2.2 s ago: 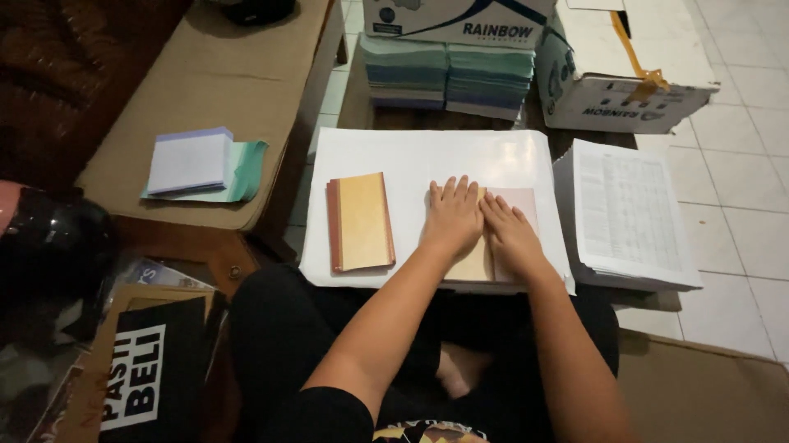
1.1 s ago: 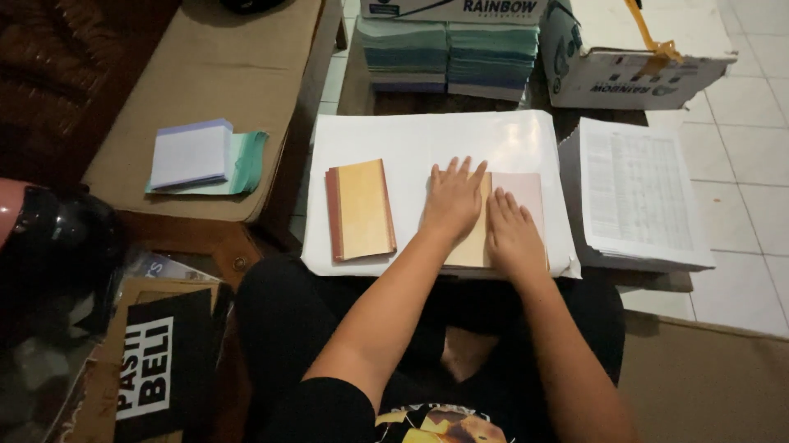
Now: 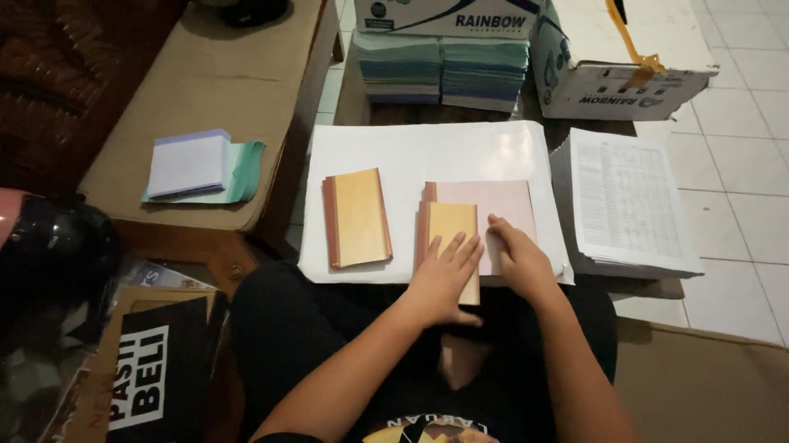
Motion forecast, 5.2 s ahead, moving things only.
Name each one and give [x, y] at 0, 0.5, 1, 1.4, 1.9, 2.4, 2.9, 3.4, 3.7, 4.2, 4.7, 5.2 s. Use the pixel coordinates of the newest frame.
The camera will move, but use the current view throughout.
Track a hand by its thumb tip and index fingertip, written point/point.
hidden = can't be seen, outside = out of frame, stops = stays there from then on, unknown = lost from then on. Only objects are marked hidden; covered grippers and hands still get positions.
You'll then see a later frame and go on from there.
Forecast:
yellow and pink paper sheet with brown border: [449, 252] [362, 212] [363, 223] stops
yellow and pink paper sheet with brown border: [486, 226] [486, 226] [486, 226] [486, 226] [486, 226] [445, 223] [447, 223] [449, 220] [450, 217] [441, 222] [448, 227] [451, 224]
left hand: [476, 327]/[483, 247] [376, 242]/[386, 217] [475, 254]/[477, 225] [490, 251]/[487, 216] [490, 247]/[482, 212] [491, 232]/[485, 212] [478, 225]/[484, 224] [472, 227]/[489, 220] [473, 226]/[473, 237] [451, 219]/[433, 180] [469, 230]/[472, 202] [477, 200]/[481, 181]
right hand: [508, 250]/[487, 231] [502, 255]/[489, 233] [494, 254]/[487, 231] [495, 253]/[491, 230] [505, 247]/[537, 232] [501, 251]/[508, 227] [473, 257]/[479, 236] [474, 260]/[479, 228] [489, 254]/[486, 231] [476, 255]/[477, 226] [489, 234]/[475, 199] [492, 263]/[479, 228]

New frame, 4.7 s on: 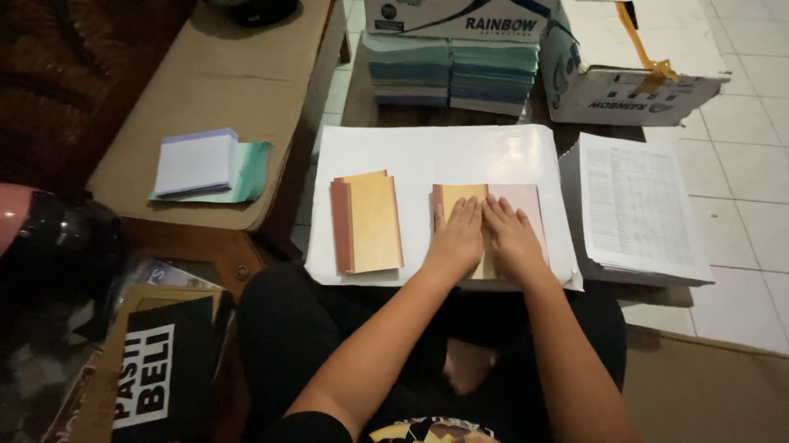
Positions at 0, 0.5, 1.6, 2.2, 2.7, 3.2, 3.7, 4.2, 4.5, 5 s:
left hand: [476, 233]/[480, 206] [485, 204]/[490, 185] [475, 206]/[476, 184] [476, 206]/[480, 186] [475, 204]/[480, 187] [474, 206]/[485, 187] [474, 208]/[489, 188] [481, 205]/[491, 190] [487, 202]/[491, 187] [487, 216]/[491, 199]
right hand: [497, 238]/[483, 203] [500, 267]/[487, 232] [488, 237]/[484, 207] [490, 228]/[484, 195] [490, 224]/[480, 191] [489, 233]/[480, 198] [498, 270]/[485, 236] [494, 241]/[484, 208] [496, 256]/[486, 222] [494, 233]/[490, 203]

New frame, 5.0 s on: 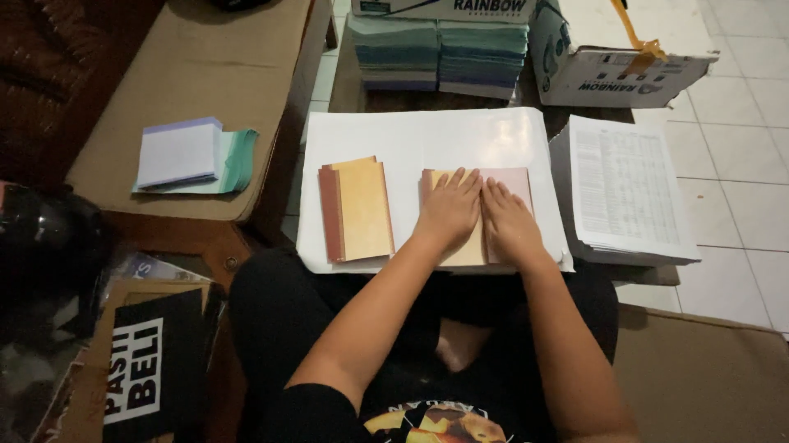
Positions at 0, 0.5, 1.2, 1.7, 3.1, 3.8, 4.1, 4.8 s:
yellow and pink paper sheet with brown border: [452, 219] [449, 221] [443, 240] [359, 209] stops
yellow and pink paper sheet with brown border: [509, 203] [509, 203] [509, 203] [509, 203] [509, 203] [463, 206] [450, 214] [452, 217]
left hand: [478, 198]/[482, 181] [472, 204]/[474, 180] [458, 282]/[474, 246] [377, 243]/[384, 211] [489, 232]/[482, 202] [465, 207]/[477, 185] [465, 215]/[463, 186] [474, 201]/[476, 175]
right hand: [486, 216]/[482, 186] [480, 216]/[484, 187] [490, 213]/[484, 185] [492, 211]/[485, 184] [513, 223]/[537, 211] [486, 234]/[478, 216] [487, 239]/[478, 217] [481, 232]/[476, 203]

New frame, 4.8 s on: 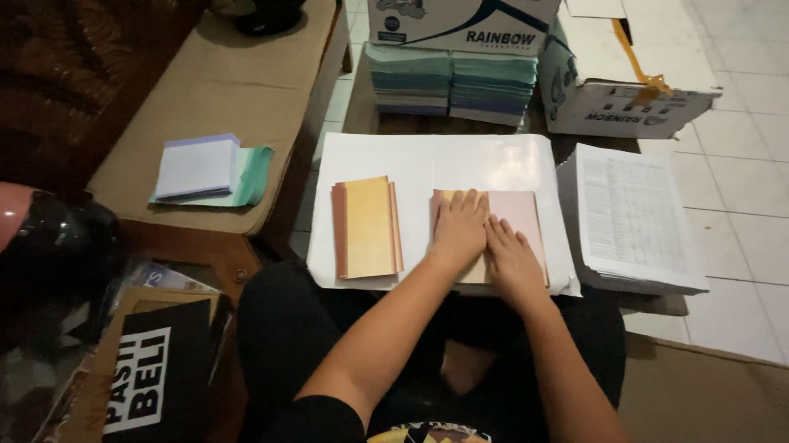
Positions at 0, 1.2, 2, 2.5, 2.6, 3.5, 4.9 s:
yellow and pink paper sheet with brown border: [464, 236] [464, 235] [462, 235] [460, 236] [460, 236] [367, 223] [365, 228]
yellow and pink paper sheet with brown border: [514, 224] [514, 224] [514, 224] [514, 224] [514, 224] [514, 224] [486, 232]
left hand: [482, 221]/[485, 197] [474, 214]/[480, 188] [493, 198]/[490, 180] [495, 277]/[488, 242] [495, 284]/[487, 247] [398, 270]/[390, 240] [496, 252]/[488, 226]
right hand: [488, 253]/[484, 224] [493, 257]/[482, 227] [500, 273]/[490, 242] [492, 223]/[484, 195] [493, 222]/[484, 195] [491, 215]/[493, 203] [531, 238]/[544, 236]

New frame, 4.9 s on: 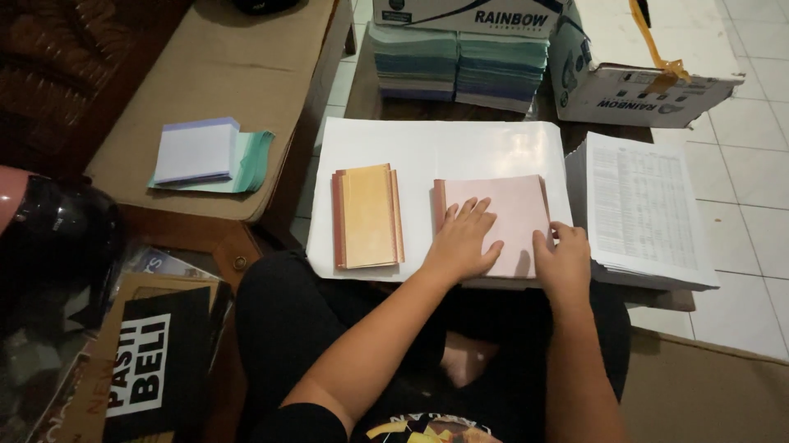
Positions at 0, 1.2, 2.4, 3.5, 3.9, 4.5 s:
yellow and pink paper sheet with brown border: [493, 228] [490, 220] [465, 229] [467, 230] stops
left hand: [501, 244]/[494, 217] [480, 228]/[478, 239] [483, 207]/[487, 183] [479, 206]/[477, 180] [484, 207]/[491, 183] [502, 190]/[494, 166]
right hand: [538, 231]/[551, 228] [506, 240]/[505, 221] [497, 237]/[483, 205] [495, 231]/[491, 202] [494, 218]/[489, 189] [501, 267]/[502, 235]

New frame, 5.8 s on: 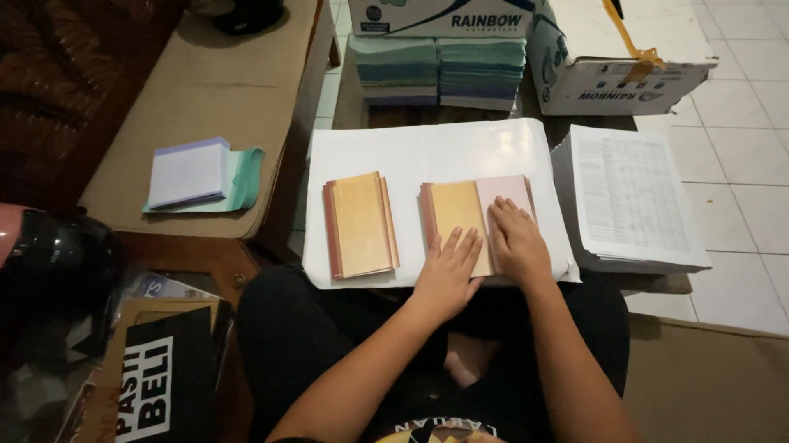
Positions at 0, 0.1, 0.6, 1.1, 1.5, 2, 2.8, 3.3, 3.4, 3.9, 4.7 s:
yellow and pink paper sheet with brown border: [455, 230] [456, 234] [368, 217] [363, 226] stops
yellow and pink paper sheet with brown border: [503, 214] [503, 214] [503, 214] [503, 214] [503, 214] [503, 214] [462, 223] [460, 221] [462, 220] [453, 221] [445, 225]
left hand: [483, 280]/[482, 240] [474, 282]/[480, 243] [374, 257]/[391, 228] [478, 257]/[471, 230] [492, 249]/[491, 216] [492, 247]/[484, 212] [494, 238]/[483, 214] [482, 221]/[489, 223] [486, 221]/[486, 221] [467, 223]/[475, 207] [482, 229]/[476, 204]
right hand: [494, 228]/[489, 206] [493, 226]/[489, 206] [495, 227]/[492, 207] [495, 224]/[492, 205] [494, 226]/[492, 202] [507, 235]/[542, 224] [507, 230]/[521, 206] [518, 238]/[502, 211] [546, 221]/[534, 207] [485, 246]/[479, 215] [485, 242]/[482, 214]

